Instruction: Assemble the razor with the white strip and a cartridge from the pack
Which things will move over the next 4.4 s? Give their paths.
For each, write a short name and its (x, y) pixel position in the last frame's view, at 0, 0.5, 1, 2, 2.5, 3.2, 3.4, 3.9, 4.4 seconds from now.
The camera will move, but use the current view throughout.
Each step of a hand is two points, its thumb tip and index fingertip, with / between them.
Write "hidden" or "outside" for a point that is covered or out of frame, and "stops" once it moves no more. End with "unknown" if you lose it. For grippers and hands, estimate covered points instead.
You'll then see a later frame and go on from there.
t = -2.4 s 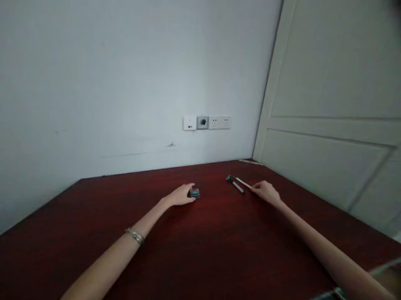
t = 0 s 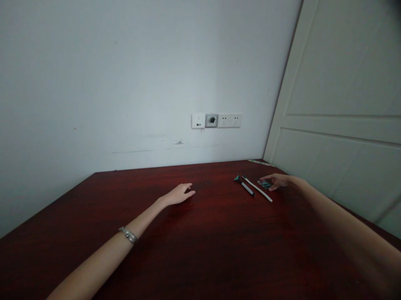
gray and black razor handle: (246, 187) (246, 187) (246, 187) (246, 187) (246, 187) (246, 187) (246, 187) (245, 185) (211, 170)
dark razor cartridge head: (237, 178) (237, 178) (237, 178) (237, 178) (237, 178) (237, 178) (237, 178) (237, 179) (207, 156)
left hand: (195, 192)/(193, 185) (192, 191)/(191, 184) (188, 190)/(186, 182) (168, 197)/(165, 189) (167, 197)/(165, 189) (167, 196)/(166, 189) (167, 196)/(167, 191) (171, 196)/(170, 194) (195, 176)/(196, 175)

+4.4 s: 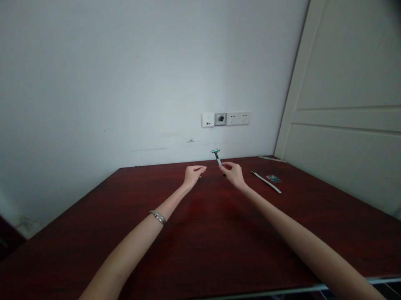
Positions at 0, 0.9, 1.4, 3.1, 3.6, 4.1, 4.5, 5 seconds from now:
gray and black razor handle: (220, 163) (197, 174) (178, 187) hidden (182, 190) stops
white strip-like toothbrush: (266, 182) (266, 182) (266, 182) (201, 189) (196, 193) stops
dark razor cartridge head: (216, 151) (196, 161) (179, 176) hidden (184, 181) stops
left hand: (205, 167)/(206, 168) (197, 171)/(197, 173) (180, 184)/(177, 187) unknown
right hand: (220, 166)/(220, 166) (215, 169)/(214, 170) (264, 179)/(266, 179) (199, 189)/(201, 190) (194, 193)/(196, 194) (201, 182)/(202, 180) (257, 170)/(258, 163) (273, 181)/(272, 170)

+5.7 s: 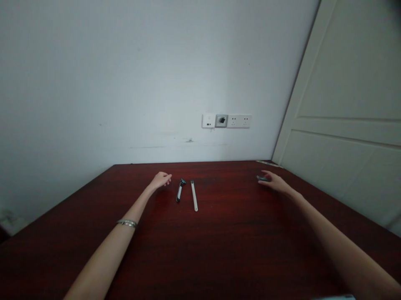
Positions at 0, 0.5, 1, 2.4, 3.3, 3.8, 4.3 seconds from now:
clear pack of green razor cartridges: (263, 178) (209, 185) (203, 188) (203, 192) stops
gray and black razor handle: (180, 192) (180, 192) (180, 192) (190, 176) (205, 182) (200, 192) (200, 193)
dark razor cartridge head: (183, 182) (183, 182) (183, 182) (196, 165) (201, 166) (195, 177) (195, 178)
left hand: (173, 175)/(170, 182) (176, 180)/(173, 185) (180, 185)/(174, 190) (190, 176)/(189, 184) (185, 166)/(194, 171) (190, 165)/(203, 169) (193, 167)/(205, 170)
right hand: (259, 182)/(260, 171) (207, 191)/(207, 176) (199, 195)/(201, 180) (199, 179)/(197, 179) (203, 173)/(201, 176) (198, 178)/(197, 191) (196, 179)/(198, 192)

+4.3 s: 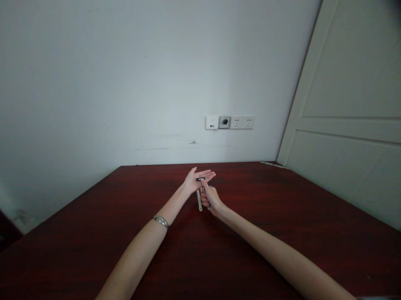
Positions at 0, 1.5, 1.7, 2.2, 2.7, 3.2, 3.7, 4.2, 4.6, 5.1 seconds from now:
gray and black razor handle: (205, 193) (210, 190) (210, 190) (210, 190) (212, 181) (206, 180) (192, 174) (194, 176) stops
white strip-like toothbrush: (199, 197) (199, 197) (199, 197) (199, 197) (199, 197) (199, 197) (199, 197) (199, 197) (200, 193) (210, 171)
dark razor cartridge head: (200, 178) hidden hidden (186, 187) (186, 187) (186, 187) hidden hidden hidden hidden
left hand: (197, 168)/(210, 171) (189, 172)/(191, 178) (189, 172)/(191, 179) (187, 170)/(189, 179) (191, 172)/(192, 173) (213, 189)/(214, 182) (198, 176)/(199, 175) (200, 178)/(201, 177) (200, 179)/(201, 178) (198, 181)/(198, 180)
right hand: (201, 180)/(203, 192) (208, 176)/(207, 187) (208, 176)/(206, 187) (208, 176)/(206, 187) (210, 173)/(208, 174) (205, 177)/(205, 176) (201, 187)/(202, 185) (198, 201)/(197, 190) (199, 196)/(199, 190) (213, 178)/(210, 174)

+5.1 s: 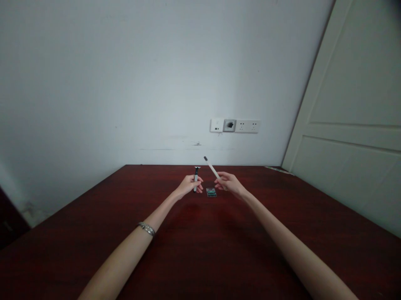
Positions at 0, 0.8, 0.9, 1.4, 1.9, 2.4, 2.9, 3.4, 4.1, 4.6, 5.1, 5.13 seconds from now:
right hand: (217, 180)/(214, 176) (233, 178)/(219, 170) (233, 178)/(220, 169) stops

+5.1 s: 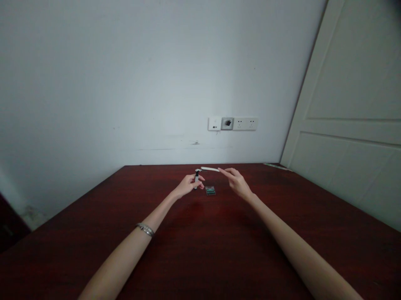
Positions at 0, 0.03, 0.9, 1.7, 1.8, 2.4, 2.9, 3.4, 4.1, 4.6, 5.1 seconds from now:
white strip-like toothbrush: (219, 170) (220, 171) (218, 170) (218, 168) (219, 167) (214, 168) (222, 161) (219, 182) (210, 183) (207, 188) (214, 183)
right hand: (230, 178)/(219, 169) (232, 178)/(220, 169) (229, 177)/(218, 168) (229, 175)/(218, 167) (229, 175)/(219, 166) (228, 176)/(216, 167) (227, 173)/(223, 161) (217, 185)/(217, 190) (209, 186)/(207, 194) (208, 187)/(206, 195) (212, 185)/(210, 192)

